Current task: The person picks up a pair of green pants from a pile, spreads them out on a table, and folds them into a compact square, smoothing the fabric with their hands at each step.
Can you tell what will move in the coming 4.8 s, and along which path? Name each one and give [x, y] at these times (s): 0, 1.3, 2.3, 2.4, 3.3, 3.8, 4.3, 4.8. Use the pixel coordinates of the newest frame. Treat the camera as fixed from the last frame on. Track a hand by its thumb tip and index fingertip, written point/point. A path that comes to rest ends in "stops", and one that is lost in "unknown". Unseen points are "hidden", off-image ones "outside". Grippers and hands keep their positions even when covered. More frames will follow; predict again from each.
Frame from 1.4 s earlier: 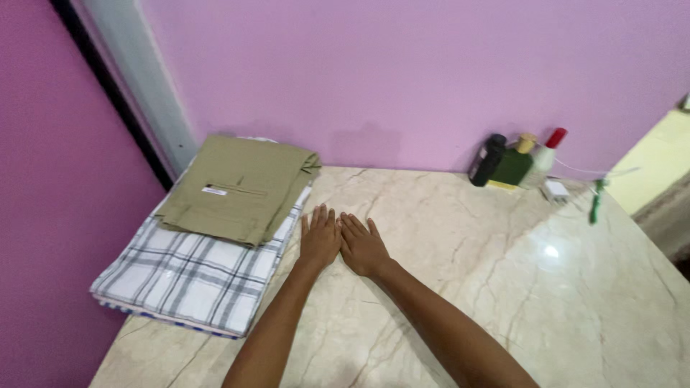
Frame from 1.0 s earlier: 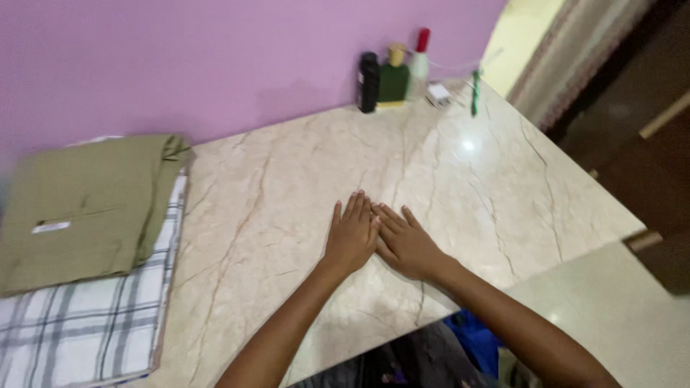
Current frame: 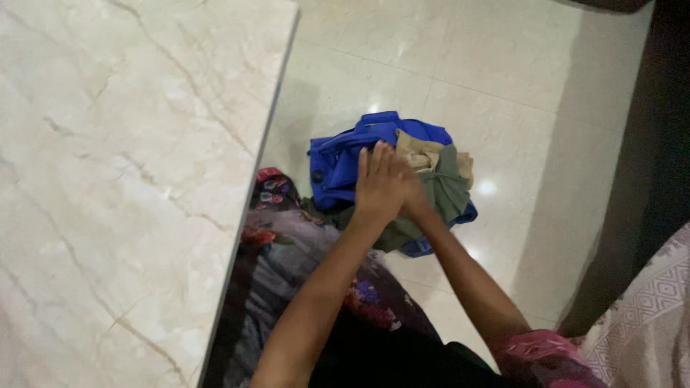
dark green cargo pants: [440, 196] [418, 196] [417, 202] [420, 198] hidden outside outside outside
left hand: [402, 175]/[394, 151] [366, 238]/[358, 219] [362, 229]/[360, 197] [367, 220]/[358, 181] outside outside outside outside
right hand: [378, 187]/[382, 157] [367, 236]/[368, 210] [404, 225]/[408, 221] [422, 220]/[428, 216] unknown

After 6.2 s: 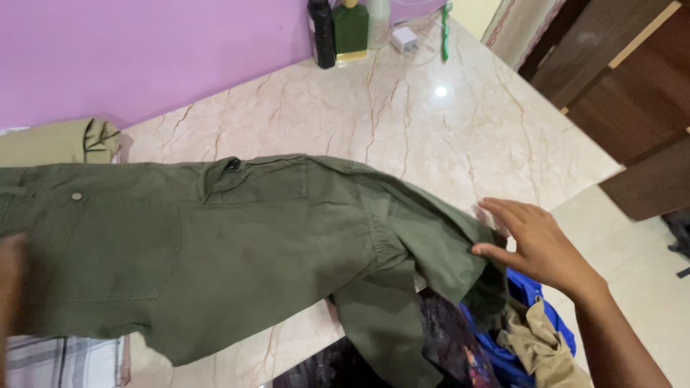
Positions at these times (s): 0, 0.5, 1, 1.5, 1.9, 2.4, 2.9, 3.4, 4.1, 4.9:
dark green cargo pants: [291, 242] [274, 234] [280, 212] [239, 223] [286, 202] [304, 213] [313, 182] [333, 175] [331, 156] [336, 160]
left hand: [78, 255]/[45, 250] [332, 300]/[350, 238] [276, 235]/[288, 201] [237, 236]/[190, 223] [321, 248]/[330, 231] [343, 273]/[360, 248] [309, 285]/[316, 224] [291, 259]/[279, 219] [232, 223]/[195, 185] [220, 191]/[193, 155]
right hand: [474, 249]/[482, 204] [496, 243]/[482, 241] [452, 278]/[477, 243] [398, 303]/[373, 254] [547, 131]/[545, 99] [531, 171]/[514, 153] [505, 182]/[487, 126] [472, 159]/[459, 126] [291, 199]/[288, 157] [199, 196]/[185, 156]

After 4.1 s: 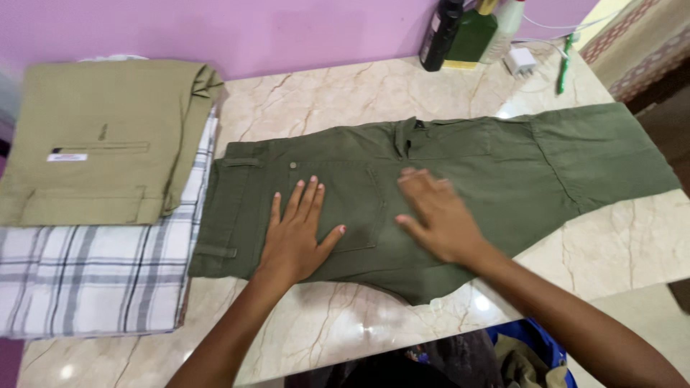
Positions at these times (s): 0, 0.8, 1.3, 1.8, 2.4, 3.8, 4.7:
dark green cargo pants: [453, 189] [453, 193] [461, 183] [455, 183] [443, 182] [456, 178] [461, 176]
left hand: [340, 229]/[316, 185] [331, 195]/[317, 157] [290, 176]/[253, 143] [353, 196]/[307, 166] [320, 193]/[309, 156] [311, 184]/[303, 150] [317, 183]/[287, 149]
right hand: [400, 220]/[405, 179] [321, 197]/[317, 157] [347, 166]/[356, 129] [353, 161]/[362, 128] [327, 200]/[331, 158] [326, 168]/[337, 128] [385, 208]/[394, 167]

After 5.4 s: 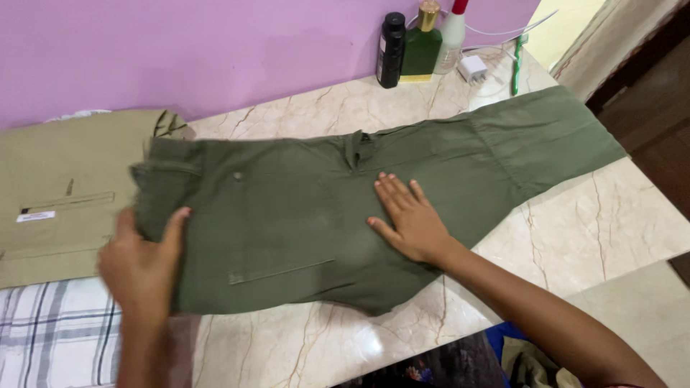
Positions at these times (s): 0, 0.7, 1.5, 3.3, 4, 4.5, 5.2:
dark green cargo pants: [388, 205] [358, 204] [360, 218] [328, 224] [322, 235] [323, 229] [322, 229]
left hand: [186, 214]/[138, 217] [350, 219]/[327, 189] [356, 244]/[336, 211] unknown
right hand: [373, 223]/[380, 183] [337, 247]/[334, 204] [394, 223]/[398, 185] [416, 186]/[430, 153] [458, 159]/[461, 131] [410, 217]/[403, 185] [524, 150]/[540, 126]

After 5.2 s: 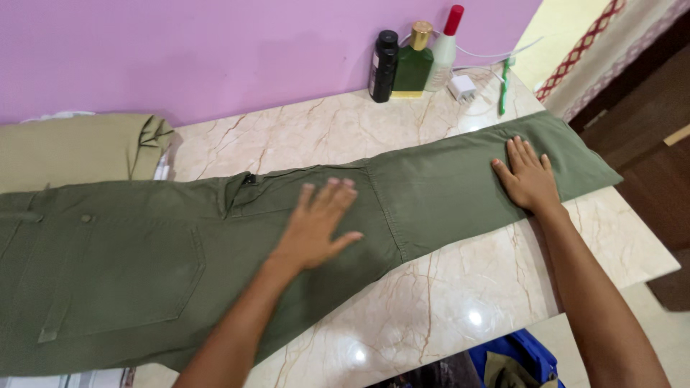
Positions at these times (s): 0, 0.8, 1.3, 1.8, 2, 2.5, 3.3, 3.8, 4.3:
dark green cargo pants: [296, 237] [306, 234] [251, 246] [245, 255] [246, 259] [253, 260] [252, 257] [251, 258] [256, 255]
left hand: [353, 231]/[343, 184] [18, 282]/outside [70, 258]/[23, 260] [410, 218]/[400, 176] [399, 217]/[387, 179] [351, 179]/[346, 175] [343, 175]/[337, 173] [339, 172]/[333, 172] [408, 225]/[397, 183]
right hand: [497, 164]/[513, 141] [500, 167]/[516, 145] [438, 185]/[453, 155] [436, 190]/[434, 161] [483, 161]/[484, 138] [537, 147]/[538, 143] [544, 139]/[555, 131] [550, 134]/[553, 125] [391, 214]/[391, 180]

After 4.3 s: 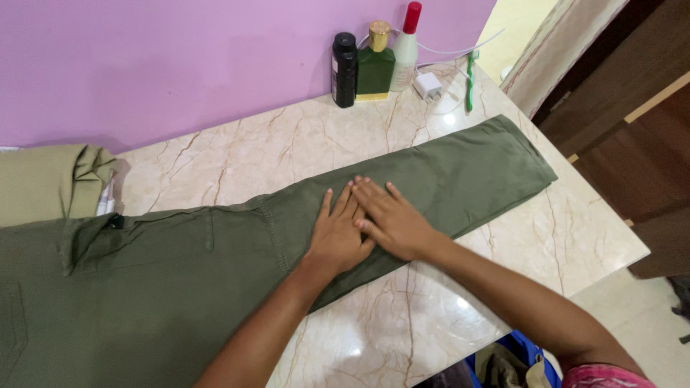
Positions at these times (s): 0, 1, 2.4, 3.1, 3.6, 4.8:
left hand: [382, 230]/[368, 187] [384, 223]/[360, 179] [382, 223]/[356, 180] [382, 221]/[356, 179] [378, 211]/[363, 173] [335, 205]/[302, 173]
right hand: [363, 220]/[361, 184] [386, 217]/[384, 182] [444, 158]/[445, 132] [464, 139]/[469, 116] [382, 195]/[377, 166] [377, 196]/[372, 168]

